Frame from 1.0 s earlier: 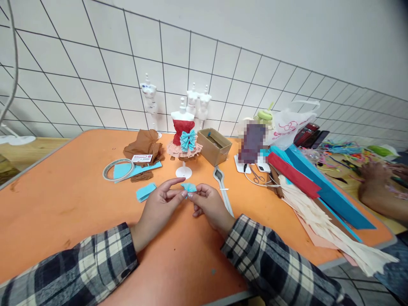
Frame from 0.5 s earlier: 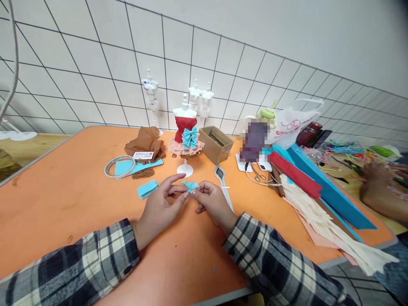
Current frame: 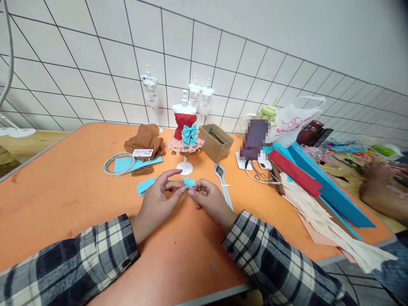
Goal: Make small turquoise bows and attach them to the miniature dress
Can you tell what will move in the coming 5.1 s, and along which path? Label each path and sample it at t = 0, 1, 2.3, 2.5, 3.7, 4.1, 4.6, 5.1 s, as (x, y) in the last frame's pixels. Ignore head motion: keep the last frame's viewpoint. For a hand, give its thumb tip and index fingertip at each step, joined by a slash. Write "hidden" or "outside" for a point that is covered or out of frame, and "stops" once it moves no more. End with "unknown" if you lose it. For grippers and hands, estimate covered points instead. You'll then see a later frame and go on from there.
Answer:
turquoise paper bow: (189, 183) (193, 198) (191, 187) (195, 190) (191, 187) (191, 187) (193, 191) (191, 192)
left hand: (186, 187)/(181, 172) (182, 201)/(183, 191) (187, 190)/(181, 182) (189, 192)/(184, 184) (190, 192)/(189, 198) (189, 192)/(187, 198) (191, 196)/(194, 200) (192, 196)/(192, 207)
right hand: (189, 190)/(195, 193) (188, 197)/(191, 197) (192, 198)/(187, 188) (188, 196)/(191, 191) (191, 193)/(193, 189) (192, 194)/(196, 193) (193, 195)/(192, 192) (190, 198)/(193, 194)

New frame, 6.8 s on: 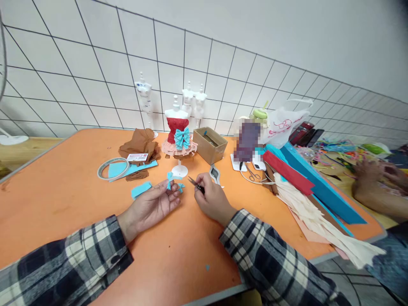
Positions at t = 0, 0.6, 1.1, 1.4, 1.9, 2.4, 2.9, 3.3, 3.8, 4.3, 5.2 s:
turquoise paper bow: (170, 180) (176, 184) (177, 185) (176, 184) (176, 184) (174, 182) (176, 184) (178, 185) (178, 185) (182, 192) (182, 190)
small dark thread snips: (196, 184) (183, 189) (183, 191) (185, 192) (184, 190) (182, 189) (183, 189) (185, 191) (196, 187) (198, 188) (193, 194)
left hand: (171, 185)/(172, 184) (176, 185)/(176, 187) (177, 185)/(177, 188) (177, 186)/(177, 188) (176, 185)/(176, 187) (175, 183)/(176, 189) (179, 185)/(179, 189) (180, 186)/(180, 191) (178, 186)/(181, 191) (183, 192)/(183, 197) (182, 190)/(180, 196)
right hand: (196, 189)/(196, 183) (185, 194)/(187, 193) (183, 196)/(186, 192) (181, 196)/(185, 192) (181, 197)/(185, 192) (184, 192)/(184, 193) (185, 191)/(184, 195) (182, 192)/(186, 194) (189, 190)/(193, 186) (184, 195)/(185, 190) (184, 199)/(186, 196)

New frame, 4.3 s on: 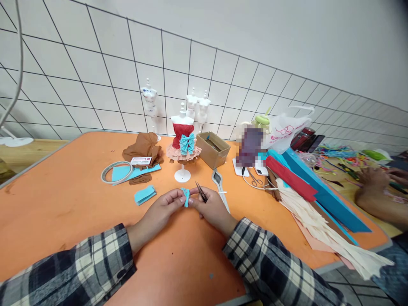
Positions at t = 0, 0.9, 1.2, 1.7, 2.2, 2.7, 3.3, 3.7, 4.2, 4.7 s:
turquoise paper bow: (186, 197) (185, 195) (190, 191) (187, 196) (186, 193) (189, 195) (188, 197) (187, 199) (187, 196) (190, 205)
left hand: (187, 197)/(187, 202) (186, 195)/(183, 201) (188, 196)/(189, 192) (185, 195)/(184, 201) (190, 199)/(187, 201) (190, 200)/(189, 204) (191, 198)/(187, 194) (189, 195)/(186, 199) (192, 201)/(188, 199) (193, 208)/(191, 212)
right hand: (188, 200)/(188, 194) (187, 203)/(190, 201) (191, 200)/(192, 202) (190, 201)/(188, 203) (190, 201)/(190, 205) (194, 194)/(192, 197) (190, 199)/(192, 199) (190, 199)/(192, 198) (192, 198)/(192, 198) (191, 201)/(193, 205)

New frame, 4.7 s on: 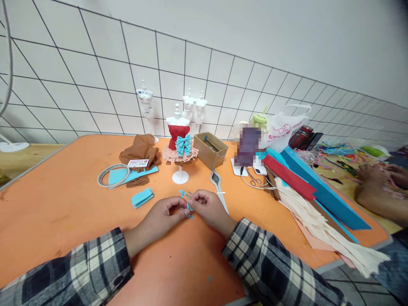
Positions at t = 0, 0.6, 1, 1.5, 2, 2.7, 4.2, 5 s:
turquoise paper bow: (188, 207) (187, 198) (190, 200) (189, 196) (188, 198) (187, 195) (183, 200) (184, 201)
left hand: (191, 210)/(190, 213) (187, 201)/(185, 206) (189, 203)/(187, 211) (189, 203)/(186, 209) (186, 201)/(185, 205) (185, 198)/(183, 196) (186, 201)/(184, 206) (188, 201)/(187, 208)
right hand: (189, 203)/(191, 206) (193, 195)/(195, 195) (189, 202)/(190, 201) (189, 201)/(191, 194) (187, 203)/(187, 201) (188, 200)/(190, 198) (188, 204)/(182, 198) (190, 201)/(188, 198)

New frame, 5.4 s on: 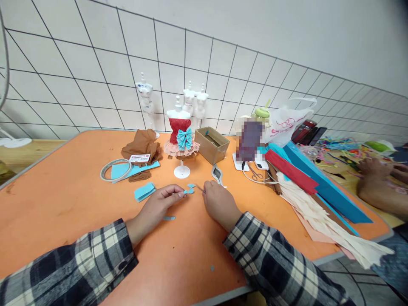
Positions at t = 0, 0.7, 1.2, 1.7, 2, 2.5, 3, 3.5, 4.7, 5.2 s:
turquoise paper bow: (188, 192) (182, 187) (186, 192) stops
small dark thread snips: (200, 188) (189, 190) (189, 195) hidden hidden hidden (189, 194) hidden hidden hidden
right hand: (204, 192)/(205, 192) (189, 197)/(190, 198) (186, 199)/(188, 200) (187, 199)/(190, 203) (187, 199)/(190, 203) (187, 199)/(192, 205) (188, 198)/(191, 205) (188, 197)/(192, 206) stops

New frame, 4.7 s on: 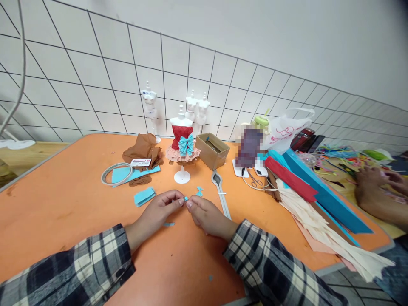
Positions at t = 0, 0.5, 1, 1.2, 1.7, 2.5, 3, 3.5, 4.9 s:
left hand: (186, 200)/(184, 205) (186, 201)/(184, 207) (185, 202)/(182, 208) (185, 201)/(182, 207) (185, 200)/(183, 205) (187, 203)/(184, 209) (186, 203)/(185, 210) (181, 193)/(184, 196) (185, 198)/(186, 206)
right hand: (187, 204)/(192, 213) (186, 201)/(191, 213) (185, 203)/(191, 214) (186, 202)/(190, 213) (188, 201)/(190, 212) (186, 203)/(193, 216) (186, 202)/(192, 216) (190, 201)/(194, 205) (188, 208)/(188, 208)

